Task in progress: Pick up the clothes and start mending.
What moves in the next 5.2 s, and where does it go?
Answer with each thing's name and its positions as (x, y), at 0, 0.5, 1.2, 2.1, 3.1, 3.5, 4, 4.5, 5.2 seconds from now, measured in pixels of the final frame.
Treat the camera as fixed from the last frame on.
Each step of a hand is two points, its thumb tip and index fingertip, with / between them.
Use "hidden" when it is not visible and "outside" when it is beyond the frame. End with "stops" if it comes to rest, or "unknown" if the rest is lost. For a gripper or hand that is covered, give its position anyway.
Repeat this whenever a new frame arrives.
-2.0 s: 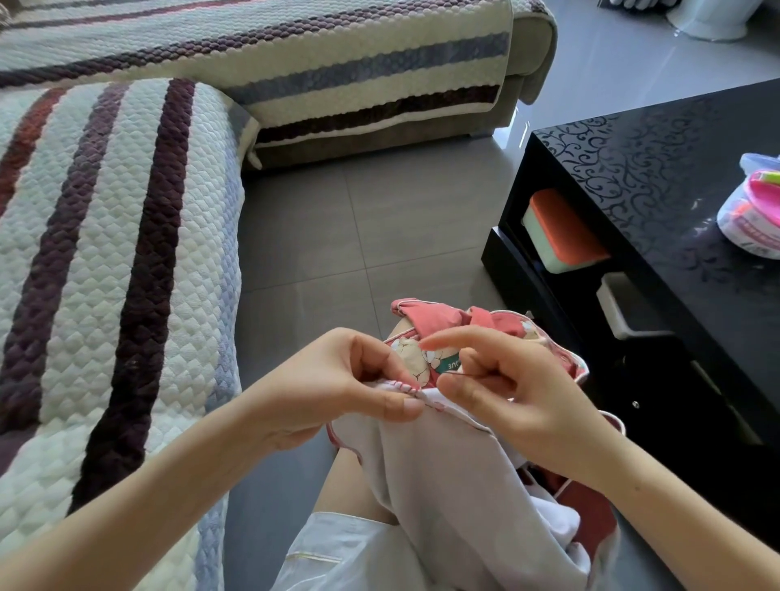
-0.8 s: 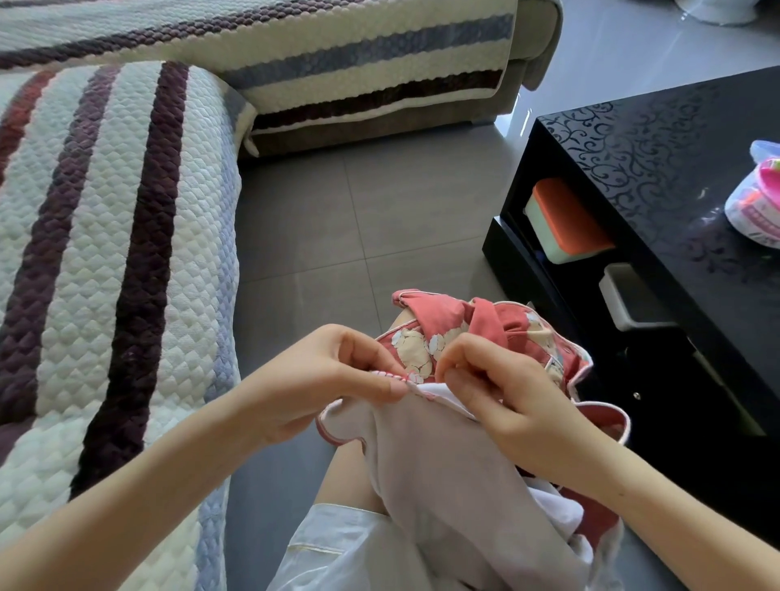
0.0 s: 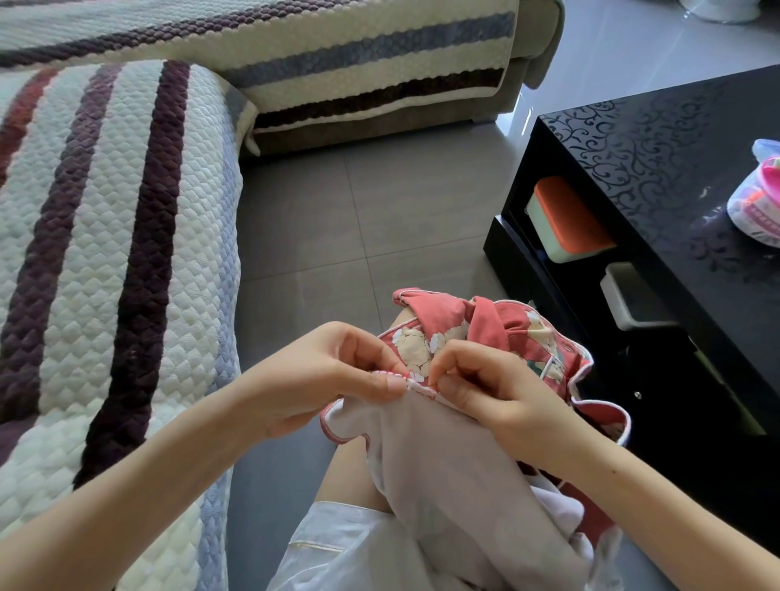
coral floral garment with white lining: (473, 448) (475, 449) (480, 448) (494, 435) (501, 439) (491, 433) (486, 432) (485, 436) (481, 443)
sewing needle with red thread: (425, 383) (426, 382) (441, 373) (464, 335) (460, 279) (473, 293) (640, 172) (456, 294) (468, 297)
left hand: (410, 395)/(418, 398) (424, 402)/(420, 394) (437, 375)/(439, 387) (459, 336)/(464, 338) (461, 268)/(463, 286) (463, 298)/(462, 303) (429, 318)/(418, 331) (420, 309)/(415, 324) (406, 354)/(408, 340)
right hand: (434, 381)/(431, 396) (437, 380)/(438, 397) (445, 375)/(441, 381) (485, 331)/(476, 335) (461, 310)/(456, 313) (486, 302)/(475, 303) (606, 192)/(595, 204) (458, 297)/(449, 297) (459, 305)/(470, 326)

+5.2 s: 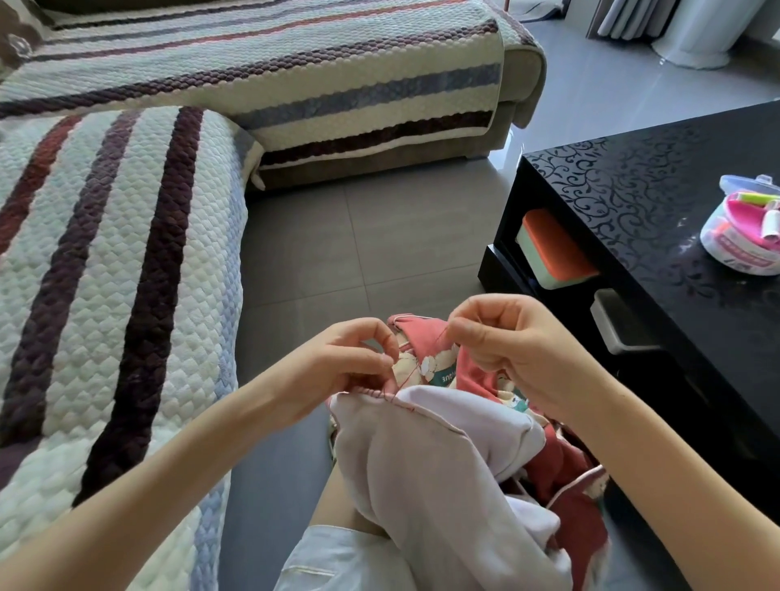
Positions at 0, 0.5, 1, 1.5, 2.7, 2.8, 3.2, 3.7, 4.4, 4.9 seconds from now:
sewing needle with red thread: (447, 319) (507, 260) (441, 336) (413, 390) (412, 387) (414, 387) (425, 368) (424, 369) (409, 314) (409, 303)
left hand: (394, 372)/(396, 360) (394, 423)/(397, 377) (390, 410)/(382, 369) (388, 407)/(383, 368) (401, 396)/(388, 366) (406, 395)/(391, 366) (421, 369)/(394, 350) (434, 377)/(401, 355) (413, 335)/(400, 298) (405, 306)/(425, 273)
right hand: (440, 326)/(450, 345) (468, 288)/(484, 292) (436, 342)/(430, 346) (424, 389)/(415, 395) (419, 382)/(412, 388) (422, 381)/(415, 387) (430, 371)/(415, 362) (428, 360)/(423, 368) (500, 286)/(490, 295) (429, 324)/(425, 332)

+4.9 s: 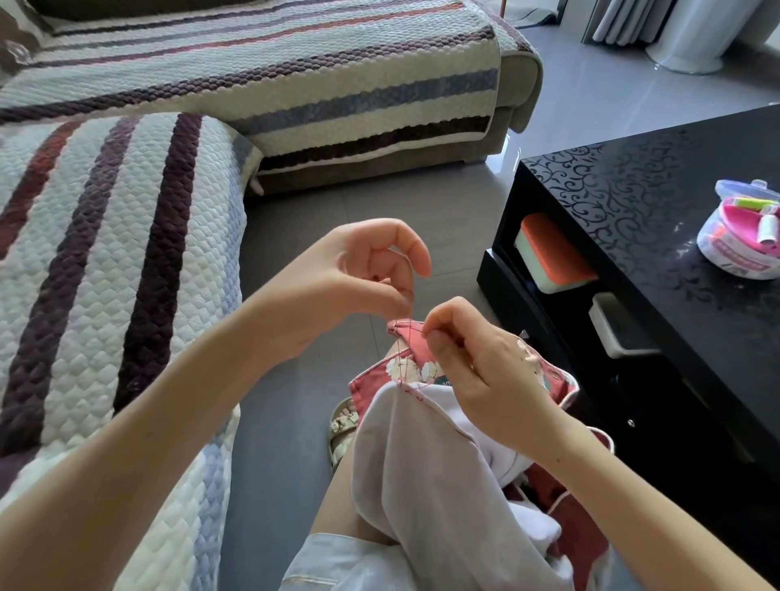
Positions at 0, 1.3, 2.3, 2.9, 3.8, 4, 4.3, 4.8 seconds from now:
sewing needle with red thread: (411, 312) (603, 215) (424, 391) (475, 308) (422, 401) stops
left hand: (407, 315)/(427, 281) (448, 376)/(450, 364) (425, 423)/(421, 418) (424, 434)/(414, 429) (406, 413)/(416, 414) (408, 413)/(418, 416) (407, 418)/(415, 423) (415, 411)/(418, 412)
right hand: (430, 331)/(426, 339) (587, 225)/(574, 237) (419, 400)/(425, 408) (450, 352)/(477, 367) (433, 398)/(422, 406) (431, 395)/(423, 407) (427, 393)/(419, 407) (430, 394)/(424, 399)

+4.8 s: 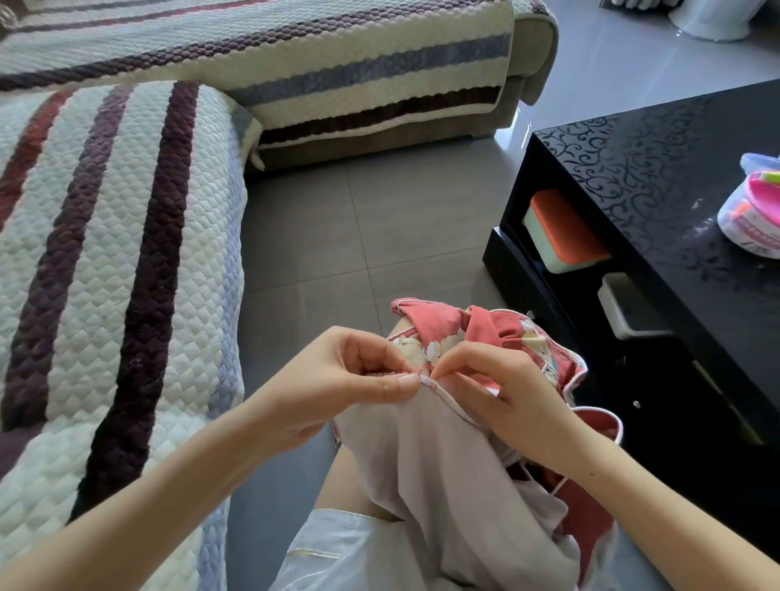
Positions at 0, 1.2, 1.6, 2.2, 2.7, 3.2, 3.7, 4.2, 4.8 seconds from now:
sewing needle with red thread: (428, 378) (431, 353) (436, 346) (468, 314) (442, 344) (521, 253) (578, 196) (430, 359) (481, 277)
left hand: (422, 391)/(426, 392) (431, 346)/(435, 359) (439, 337)/(445, 348) (437, 329)/(427, 350) (424, 322)/(431, 350) (423, 332)/(415, 362) (397, 341)/(400, 368) (413, 339)/(407, 365) (410, 406)/(388, 353)
right hand: (436, 373)/(431, 378) (427, 367)/(424, 355) (448, 348)/(438, 353) (476, 323)/(471, 330) (447, 346)/(444, 352) (509, 283)/(494, 295) (574, 214)/(571, 219) (432, 366)/(440, 373) (474, 294)/(486, 302)

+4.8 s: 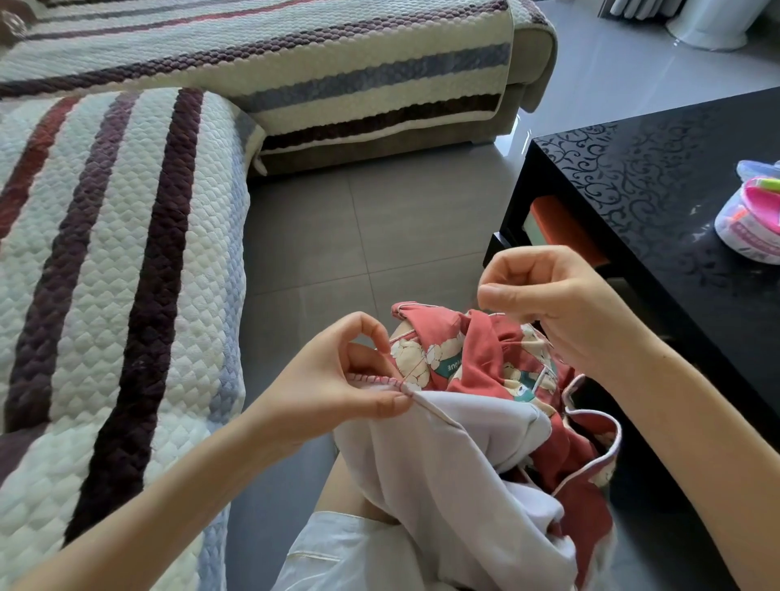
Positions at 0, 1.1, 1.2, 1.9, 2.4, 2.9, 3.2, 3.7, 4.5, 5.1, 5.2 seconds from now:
coral floral garment with white lining: (473, 446) (471, 449) (471, 448) (472, 451) (469, 456) (470, 449) (474, 442) (476, 438) (477, 439) (481, 432) (482, 432)
sewing needle with red thread: (480, 280) (423, 385) (423, 385) (428, 376) (423, 365) (443, 372) (541, 281) (436, 346) (450, 300) (471, 277) (467, 288)
left hand: (411, 407)/(389, 355) (421, 395)/(385, 352) (417, 390)/(385, 350) (427, 384)/(396, 346) (431, 373)/(403, 345) (426, 371)/(391, 344) (415, 364)/(389, 338) (420, 354)/(397, 330) (432, 367)/(429, 364) (444, 335)/(433, 333) (455, 323)/(441, 334)
right hand: (474, 297)/(486, 305) (432, 381)/(428, 389) (431, 379)/(426, 387) (438, 376)/(420, 377) (427, 374)/(421, 364) (464, 359)/(457, 374) (529, 295)/(527, 312) (434, 350)/(448, 367) (442, 310)/(481, 339) (449, 306)/(479, 332) (459, 303)/(468, 336)

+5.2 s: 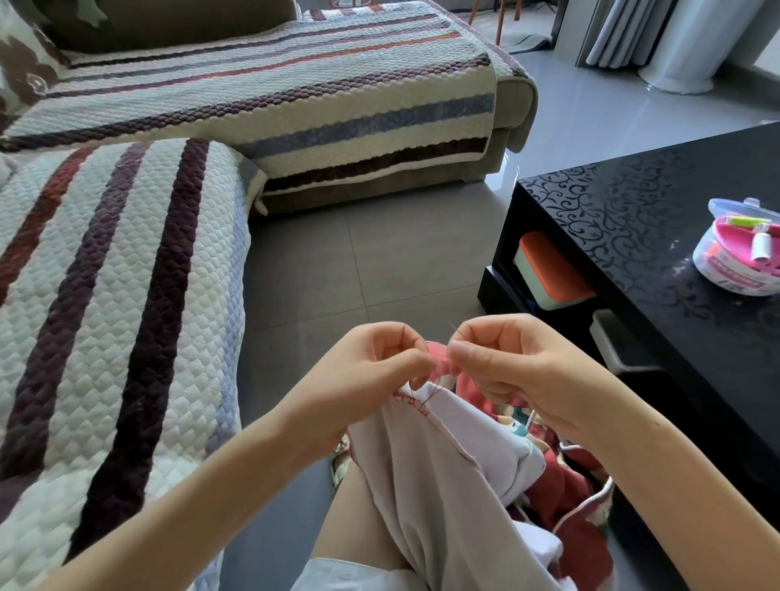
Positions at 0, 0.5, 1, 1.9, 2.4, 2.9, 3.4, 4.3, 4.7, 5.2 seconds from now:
coral floral garment with white lining: (469, 472) (472, 471) (468, 473) (467, 476) (462, 480) (460, 481) (459, 487) stops
sewing needle with red thread: (450, 333) (451, 350) (439, 341) (536, 225) (406, 392) (421, 372) (444, 328) (408, 428) (402, 431) (401, 429)
left hand: (442, 364)/(429, 375) (449, 344)/(444, 357) (444, 349)/(438, 362) (404, 384)/(399, 398) (403, 377)/(391, 397) (403, 439)/(389, 403) (395, 465)/(385, 412) (387, 451)/(378, 413) (389, 451)/(381, 415) (398, 459)/(392, 431)
right hand: (444, 346)/(453, 378) (461, 366)/(452, 371) (443, 351)/(426, 319) (535, 233)/(529, 238) (404, 396)/(391, 388) (418, 379)/(429, 394) (438, 341)/(454, 356) (412, 424)/(411, 436) (406, 427)/(402, 441) (408, 432)/(400, 434)

